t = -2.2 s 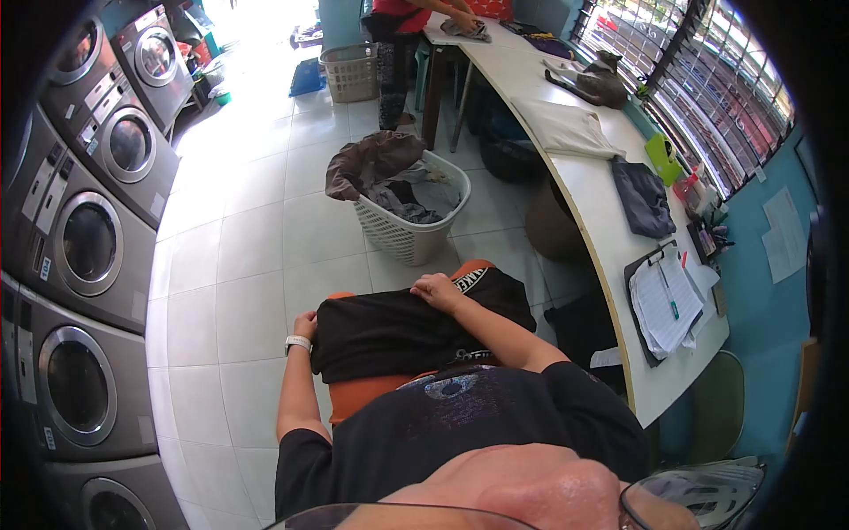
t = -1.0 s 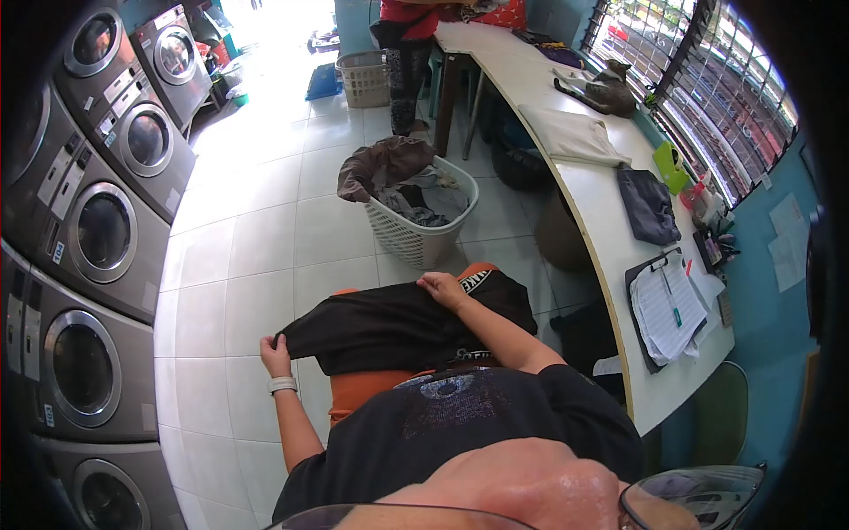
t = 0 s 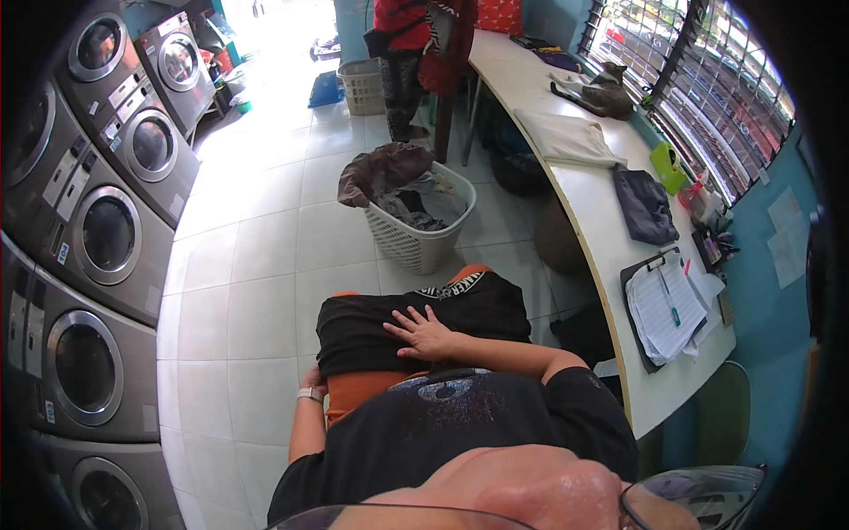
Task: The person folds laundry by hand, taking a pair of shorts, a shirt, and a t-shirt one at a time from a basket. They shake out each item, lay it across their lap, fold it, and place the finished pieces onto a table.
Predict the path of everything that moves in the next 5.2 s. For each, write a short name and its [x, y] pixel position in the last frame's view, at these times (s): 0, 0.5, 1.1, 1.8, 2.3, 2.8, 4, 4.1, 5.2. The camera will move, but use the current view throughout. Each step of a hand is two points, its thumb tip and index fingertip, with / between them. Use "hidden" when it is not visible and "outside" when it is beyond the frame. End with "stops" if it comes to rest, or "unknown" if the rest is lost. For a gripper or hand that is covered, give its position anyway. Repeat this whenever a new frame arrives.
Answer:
black t-shirt with white print: [419, 326] [405, 327] [406, 311] [489, 310] [482, 304] [483, 311] [484, 311] [487, 310] [474, 321]
left hand: [325, 354]/[337, 355] [272, 328]/[285, 323] [279, 262]/[291, 256] [454, 323]/[455, 289] [423, 329]/[427, 318] [459, 336]/[461, 323] [486, 358]/[502, 340] [485, 357]/[502, 340] [432, 297]/[439, 309]

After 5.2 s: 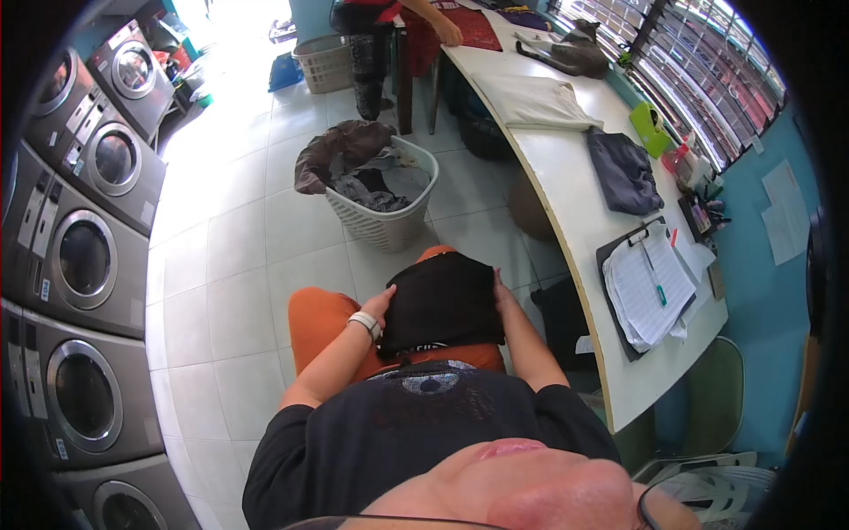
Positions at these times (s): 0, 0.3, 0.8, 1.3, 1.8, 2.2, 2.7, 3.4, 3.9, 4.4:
black t-shirt with white print: [442, 305] [437, 298] [418, 252] [438, 301] [439, 294] [440, 294] [437, 296] [438, 293] [437, 287] [365, 304]
left hand: [395, 284]/[405, 294] [373, 272]/[383, 276] [356, 299]/[362, 284] [394, 330]/[389, 312] [392, 320]/[399, 314] [398, 331]/[405, 325] [392, 322]/[406, 327] [398, 291]/[394, 281] [387, 264]/[409, 269] [270, 284]/[281, 276]
right hand: [490, 264]/[470, 276] [492, 254]/[484, 249] [517, 262]/[513, 251] [523, 304]/[499, 303] [515, 270]/[497, 263] [524, 262]/[504, 257] [506, 287]/[491, 288] [485, 286]/[480, 275] [411, 312]/[411, 267] [475, 270]/[464, 284]

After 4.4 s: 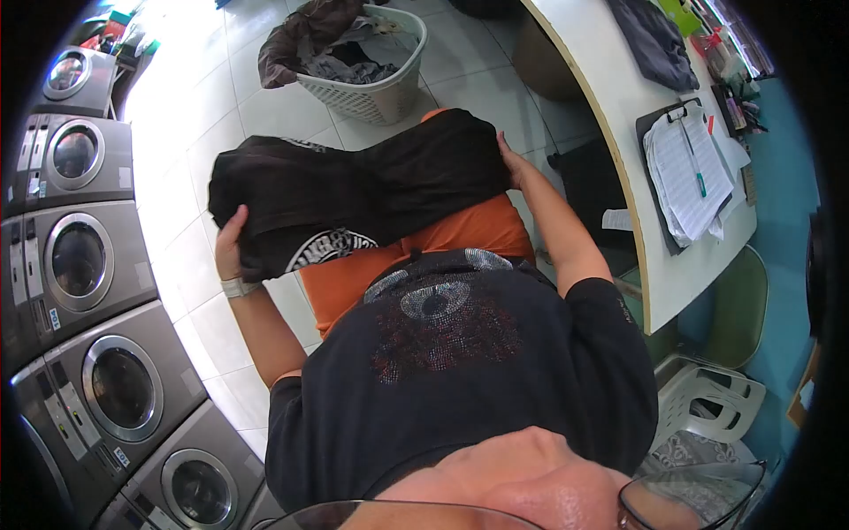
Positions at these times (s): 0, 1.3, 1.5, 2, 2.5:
black t-shirt with white print: [361, 192] [460, 161] [453, 164] [450, 169] [441, 170]
left hand: [242, 205]/[254, 189] [419, 213]/[413, 176] [387, 220]/[394, 194] [406, 163]/[409, 153] [396, 179]/[407, 179]
right hand: [487, 135]/[476, 151] [516, 144]/[495, 147] [508, 148]/[491, 151] [504, 136]/[512, 113] [482, 186]/[487, 182]

